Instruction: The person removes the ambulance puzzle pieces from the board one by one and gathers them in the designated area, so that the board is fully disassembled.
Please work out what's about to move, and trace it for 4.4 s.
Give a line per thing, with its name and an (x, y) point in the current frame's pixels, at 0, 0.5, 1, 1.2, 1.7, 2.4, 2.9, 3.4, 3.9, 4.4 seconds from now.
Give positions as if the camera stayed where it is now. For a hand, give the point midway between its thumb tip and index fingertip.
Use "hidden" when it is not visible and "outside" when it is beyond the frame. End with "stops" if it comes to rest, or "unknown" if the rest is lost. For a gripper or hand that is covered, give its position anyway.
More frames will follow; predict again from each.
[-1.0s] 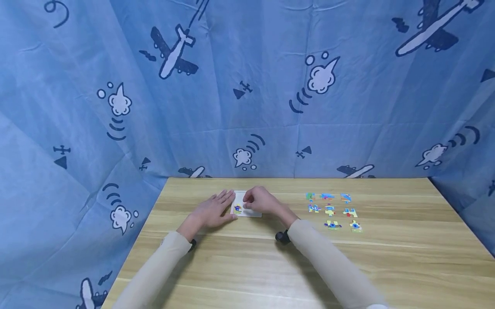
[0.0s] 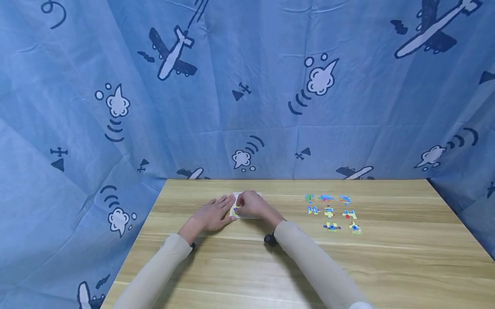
yellow and blue puzzle piece: (236, 211) (236, 211) (236, 210) (236, 208) (249, 202) (276, 202) (295, 207) (311, 216) (315, 219) (315, 223)
right hand: (246, 209) (246, 207) (246, 205) (246, 204) (260, 198) (287, 196) (306, 202) (322, 213) (325, 217) (325, 220)

